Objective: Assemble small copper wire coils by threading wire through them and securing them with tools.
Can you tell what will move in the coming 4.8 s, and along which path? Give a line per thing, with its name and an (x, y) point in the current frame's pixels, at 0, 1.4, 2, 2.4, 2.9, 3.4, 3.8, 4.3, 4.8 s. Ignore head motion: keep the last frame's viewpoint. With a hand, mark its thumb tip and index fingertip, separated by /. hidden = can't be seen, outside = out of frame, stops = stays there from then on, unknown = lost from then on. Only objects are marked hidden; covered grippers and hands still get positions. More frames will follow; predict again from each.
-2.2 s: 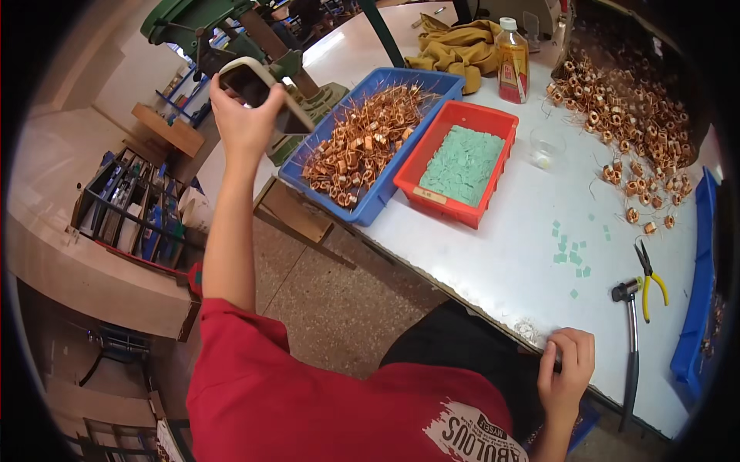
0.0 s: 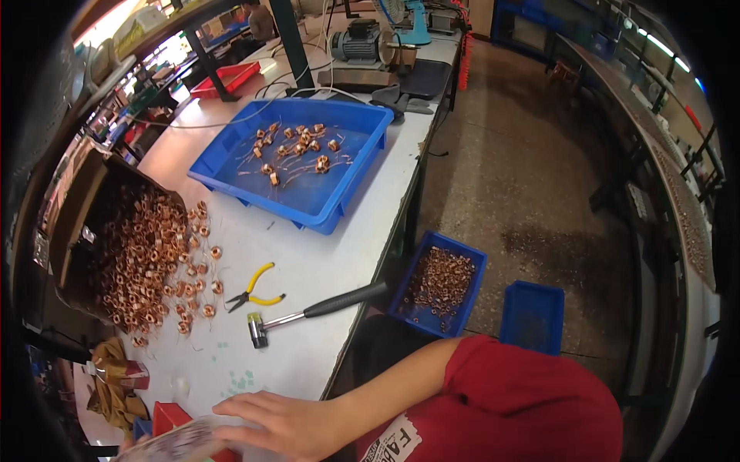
smartphone in white case: (173, 444) (374, 190) (365, 193) (351, 218) (329, 256) stops
copper wire coil: (208, 311) (208, 311) (208, 311) (208, 311) (211, 286) (189, 296) (281, 416) (304, 432) (306, 435)
left hand: (119, 450)/(96, 445) (220, 411)/(216, 403) (265, 403)/(252, 396) (280, 402)/(261, 397) (284, 402)/(269, 400) (266, 413)/(253, 406) (274, 426)/(267, 402) (292, 441)/(292, 419) (287, 445)/(287, 427)
right hand: (264, 437)/(242, 423) (371, 215)/(397, 189) (373, 201)/(378, 180) (221, 280)/(229, 274) (214, 278)/(208, 275) (200, 293)/(197, 292) (279, 420)/(274, 417) (288, 421)/(276, 418) (282, 428)/(281, 424)

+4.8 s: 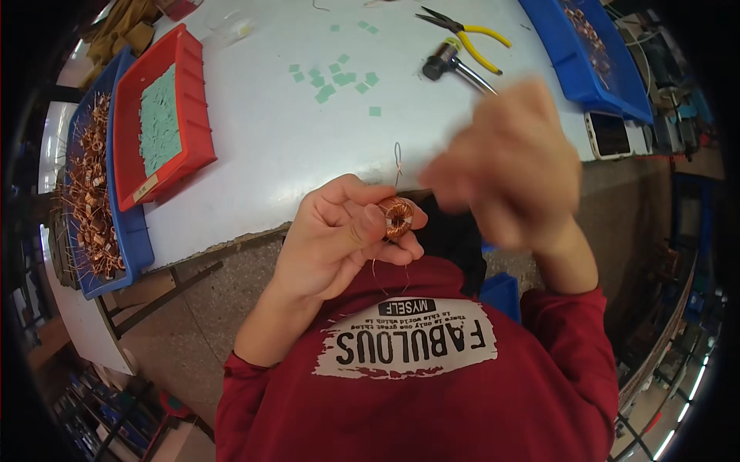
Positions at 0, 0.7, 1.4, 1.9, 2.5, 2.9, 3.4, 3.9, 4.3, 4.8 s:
copper wire coil: (395, 217) (348, 190) (351, 200) (335, 210) (368, 240) (384, 238) (304, 196) (299, 195) (353, 184) (334, 191)
left hand: (371, 208)/(393, 184) (326, 205)/(331, 173) (337, 226)/(329, 192) (344, 222)/(328, 185) (390, 255)/(339, 232) (396, 249)/(356, 231) (308, 205)/(282, 209) (298, 206)/(278, 210) (365, 187)/(341, 164) (430, 183)/(426, 171)
right hand: (436, 185)/(434, 178) (372, 269)/(383, 208) (419, 261)/(416, 244) (410, 294)/(411, 222) (421, 162)/(422, 172) (397, 170)/(389, 168) (381, 252)/(370, 246) (360, 248)/(353, 253) (433, 200)/(427, 180) (432, 122)/(430, 151)

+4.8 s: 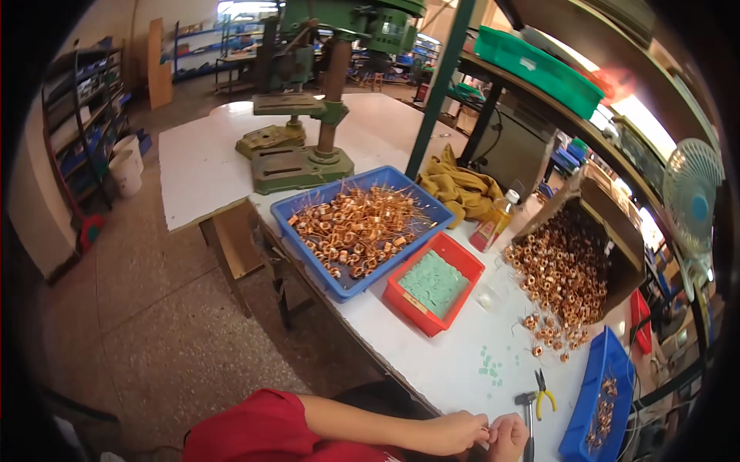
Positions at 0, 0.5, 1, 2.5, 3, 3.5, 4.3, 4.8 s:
copper wire coil: (464, 404) (456, 399) (447, 395) (468, 421) (466, 425) (462, 422) (460, 420) (452, 431)
small green square spacer: (489, 396) (489, 396) hidden (476, 423) (469, 424) hidden hidden hidden
left hand: (485, 435)/(484, 431) (462, 434)/(454, 442) (449, 396)/(451, 405) (462, 425)/(472, 428) (446, 432)/(466, 432) (442, 428)/(464, 426) (450, 424)/(454, 425) (444, 430)/(455, 434)
right hand: (506, 415)/(493, 425) (585, 415)/(584, 412) (495, 394)/(498, 388) (466, 436)/(475, 426) (459, 438)/(468, 428) (465, 434)/(471, 423) (464, 431)/(476, 421) (528, 445)/(544, 436)

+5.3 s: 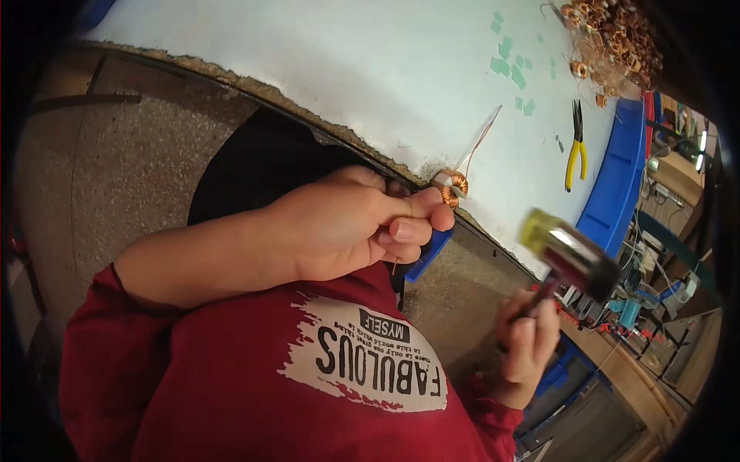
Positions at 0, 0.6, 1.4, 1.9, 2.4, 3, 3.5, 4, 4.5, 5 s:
copper wire coil: (450, 187) (459, 186) (459, 184) (459, 186) (457, 181) (469, 245) (473, 250) (595, 341) hidden hidden
mallet with black handle: (543, 293) (526, 263) (526, 264) (547, 270) (524, 255) (552, 202) (554, 218) stops
left hand: (432, 189)/(443, 206) (444, 191)/(458, 215) (448, 194)/(459, 216) (447, 186)/(458, 212) (445, 189)/(457, 211) (449, 259)/(422, 244) (456, 267)/(434, 241) (469, 229)/(484, 196) (470, 86)/(471, 66) unknown
right hand: (535, 311)/(521, 315) (514, 278)/(506, 295) (506, 273)/(512, 269) (519, 278)/(515, 276) (514, 263)/(520, 260) (529, 236)/(548, 231) (471, 265)/(494, 242) (606, 345)/(615, 292) (668, 353)/(672, 333) (655, 184)/(655, 185)

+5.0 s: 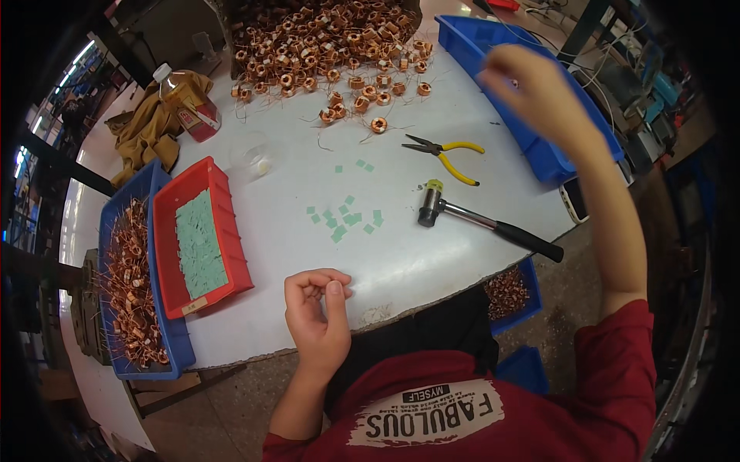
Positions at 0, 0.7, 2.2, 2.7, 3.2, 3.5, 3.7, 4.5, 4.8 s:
copper wire coil: (378, 125) hidden (434, 359) (433, 372) (418, 355) (422, 353) (425, 364) (397, 338) (393, 330)
right hand: (493, 76)/(495, 73) (405, 121)/(401, 117) (428, 325)/(420, 321) (430, 338)/(428, 338) (439, 323)/(438, 324) (448, 384)/(447, 375) (429, 315)/(432, 319) (431, 364)/(436, 358) (437, 373)/(438, 372)

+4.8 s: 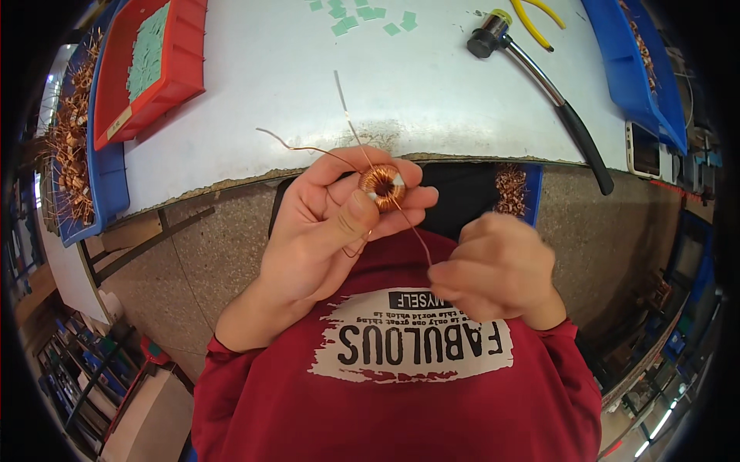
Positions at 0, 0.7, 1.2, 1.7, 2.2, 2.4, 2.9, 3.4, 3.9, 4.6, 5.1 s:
copper wire coil: (382, 186) (406, 201) (425, 271) (432, 273) (412, 252) (401, 240) (320, 195) (280, 178) (298, 173) (416, 202) (380, 214)
left hand: (377, 210)/(385, 151) (399, 234)/(372, 174) (429, 288)/(402, 164) (440, 283)/(422, 166) (420, 268)/(401, 165) (409, 261)/(394, 170) (340, 218)/(315, 113) (254, 188)/(289, 123) (296, 187)/(277, 123) (411, 218)/(426, 177) (378, 224)/(395, 204)
right hand: (432, 274)/(436, 274) (416, 267)/(414, 261) (421, 147)/(424, 216) (413, 262)/(404, 275) (457, 124)/(447, 145) (450, 120)/(445, 142) (377, 192)/(362, 163) (337, 238)/(336, 239) (375, 214)/(374, 212) (434, 169)/(422, 186) (620, 21)/(613, 28)

